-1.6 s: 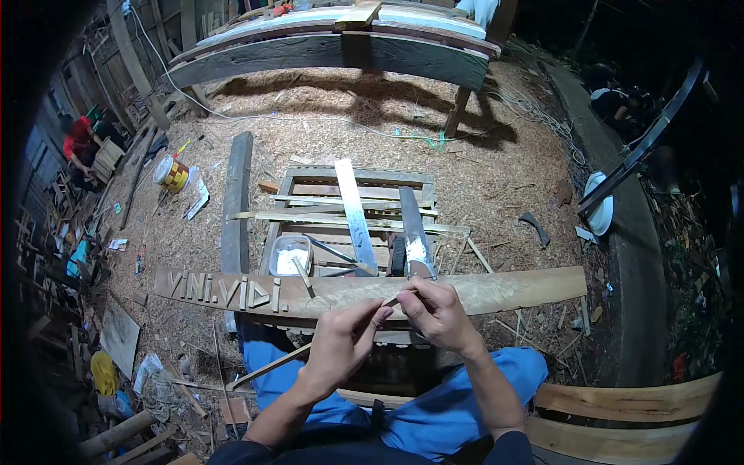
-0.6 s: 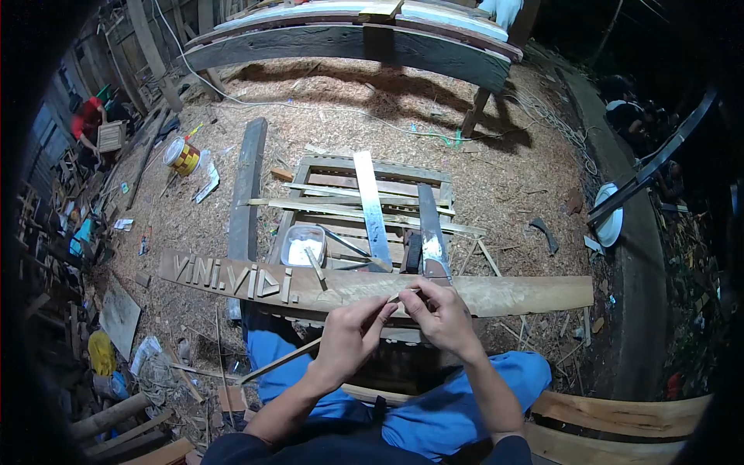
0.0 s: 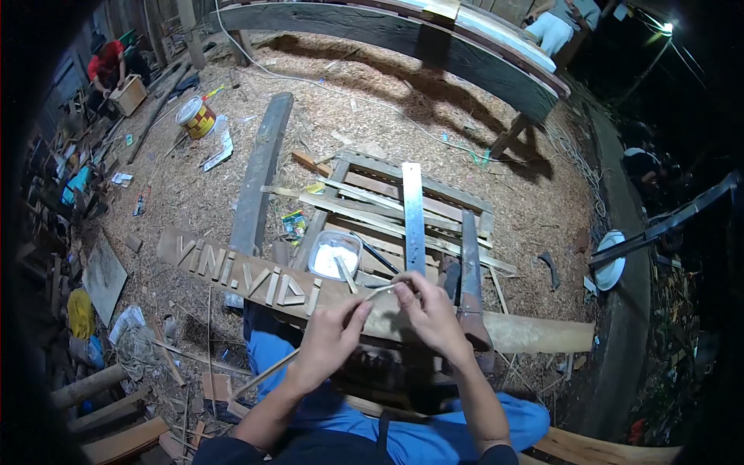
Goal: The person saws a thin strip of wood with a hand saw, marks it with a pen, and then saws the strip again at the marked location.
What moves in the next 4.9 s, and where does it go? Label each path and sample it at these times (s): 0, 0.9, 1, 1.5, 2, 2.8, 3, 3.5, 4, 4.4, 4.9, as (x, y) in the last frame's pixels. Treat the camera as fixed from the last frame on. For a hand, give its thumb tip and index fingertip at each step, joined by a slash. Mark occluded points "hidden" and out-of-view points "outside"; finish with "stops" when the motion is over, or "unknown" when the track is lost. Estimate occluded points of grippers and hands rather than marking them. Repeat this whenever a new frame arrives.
thin wooden strip: (305, 348) (297, 327) (299, 333) (368, 362) (418, 392) (404, 387) (407, 381) (415, 366) (381, 316) (314, 287) (306, 272)
black pen: (375, 255) (387, 240) (398, 237) (488, 317) (522, 378) (520, 377) (519, 376) (520, 361) (510, 350) (468, 332) (457, 330)
left hand: (367, 305)/(366, 300) (351, 284)/(351, 275) (355, 287)/(356, 277) (432, 338)/(438, 314) (484, 355)/(477, 351) (485, 369)/(485, 356) (484, 367)/(491, 351) (487, 353)/(494, 337) (471, 337)/(482, 322) (408, 312)/(412, 301) (389, 311)/(409, 301)
right hand: (395, 284)/(396, 282) (396, 259)/(406, 258) (407, 262)/(416, 258) (477, 312)/(479, 309) (515, 349)/(512, 340) (508, 357)/(506, 354) (509, 357)/(509, 353) (512, 345)/(511, 336) (500, 333)/(496, 328) (446, 311)/(451, 304) (431, 320)/(438, 312)

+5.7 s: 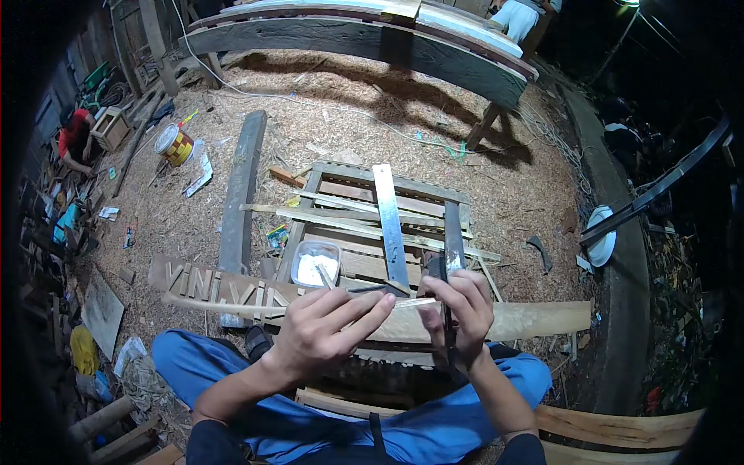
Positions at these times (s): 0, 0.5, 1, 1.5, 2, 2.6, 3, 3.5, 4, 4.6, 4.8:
thin wooden strip: (286, 312) (300, 324) (309, 336) (308, 337) (313, 341) (325, 342) stops
black pen: (448, 325) (439, 345) (432, 343) (427, 343) (432, 342) (439, 338) stops
left hand: (367, 318)/(389, 296) (369, 310)/(392, 278) (371, 310)/(394, 275) (372, 311)/(393, 275) (376, 312)/(394, 272) (383, 310)/(399, 270) stops
right hand: (423, 299)/(427, 282) (417, 308)/(427, 301) (401, 301)/(409, 292) (396, 303)/(407, 295) (399, 303)/(410, 294) (407, 300)/(412, 293) (406, 301)/(412, 294) stops

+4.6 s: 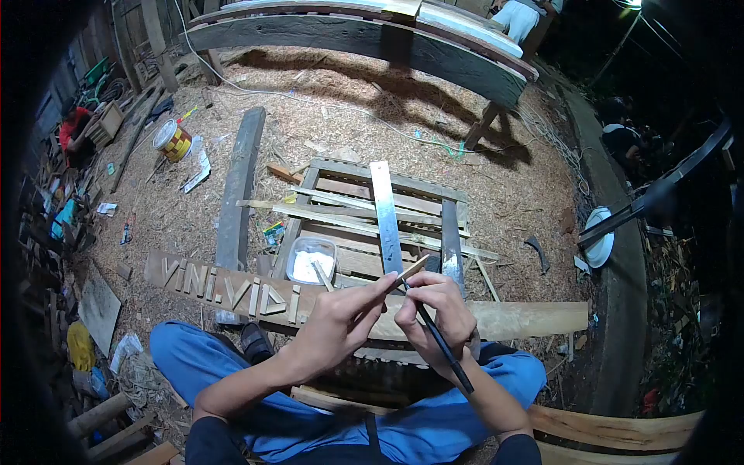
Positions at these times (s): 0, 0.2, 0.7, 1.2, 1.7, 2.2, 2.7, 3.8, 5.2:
thin wooden strip: (322, 339) (322, 340) (355, 341) (358, 340) (359, 340) (360, 340) (360, 339) (362, 341) (359, 334)

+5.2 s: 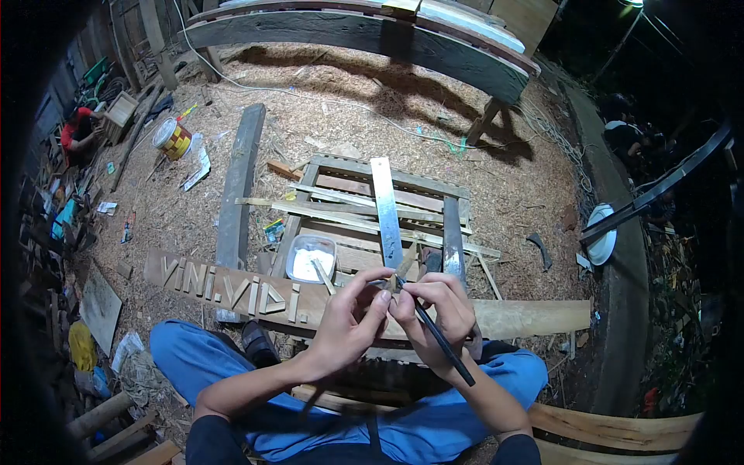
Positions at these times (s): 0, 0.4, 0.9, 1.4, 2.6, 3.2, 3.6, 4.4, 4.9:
right hand: (402, 291)/(410, 283) (395, 295)/(409, 279) (392, 296)/(406, 282) (393, 296)/(406, 283) (392, 294)/(405, 282) (394, 294)/(408, 284) (397, 292)/(409, 282) (412, 286)/(423, 273) (411, 287)/(417, 277)

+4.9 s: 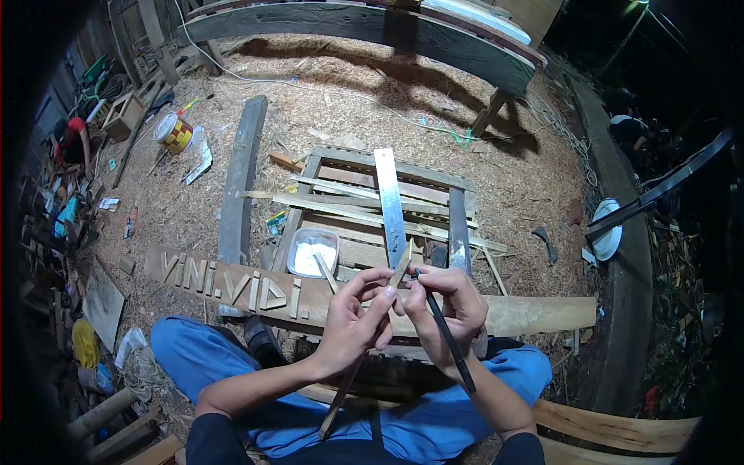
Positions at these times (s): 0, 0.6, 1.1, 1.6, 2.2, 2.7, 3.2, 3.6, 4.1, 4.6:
black pen: (445, 334) (448, 330) (446, 333) (441, 334) (440, 335) (440, 335) (434, 337) (437, 334) (431, 339) (429, 341)
right hand: (415, 285)/(422, 275) (417, 282)/(421, 273) (414, 287)/(421, 277) (407, 285)/(416, 277) (402, 289)/(415, 277) (399, 292)/(412, 280) (396, 293)/(411, 279) (398, 290)/(408, 283) (392, 295)/(405, 284) (391, 296)/(404, 284)

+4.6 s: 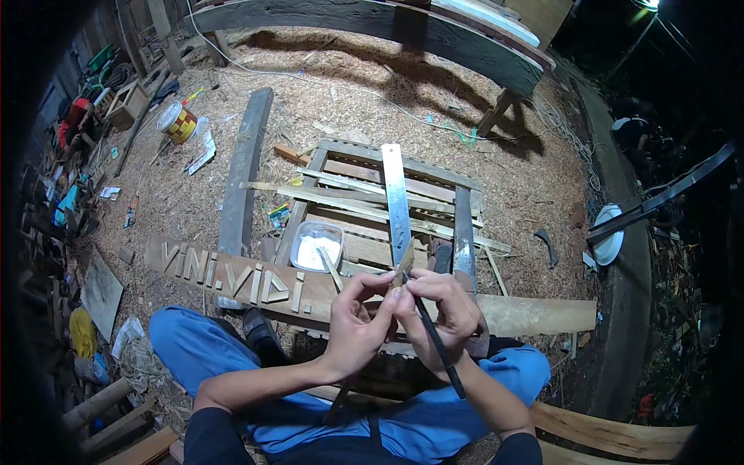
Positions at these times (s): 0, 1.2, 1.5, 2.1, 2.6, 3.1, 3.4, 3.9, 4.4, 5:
thin wooden strip: (371, 332) (365, 333) (346, 328) (344, 324) (349, 333) (348, 336) (345, 335) (341, 334) (345, 333) (356, 348)
black pen: (435, 338) (448, 321) (441, 226) (414, 222) (420, 231) (400, 231) (388, 231) (369, 231) (375, 237) (384, 245)
left hand: (397, 290)/(394, 272) (390, 284)/(387, 262) (370, 269)/(369, 254) (369, 263)/(366, 249) (378, 274)/(375, 259) (376, 276)/(374, 263) (372, 274)/(369, 261) (369, 270)/(365, 259) (375, 270)/(372, 258) (413, 297)/(412, 279)
right hand: (398, 292)/(412, 280) (419, 273)/(429, 261) (426, 254)/(432, 253) (416, 260)/(417, 253) (407, 271)/(412, 255) (385, 279)/(385, 265) (383, 273)/(386, 259) (378, 278)/(376, 254) (386, 276)/(385, 249) (441, 320)/(470, 290)

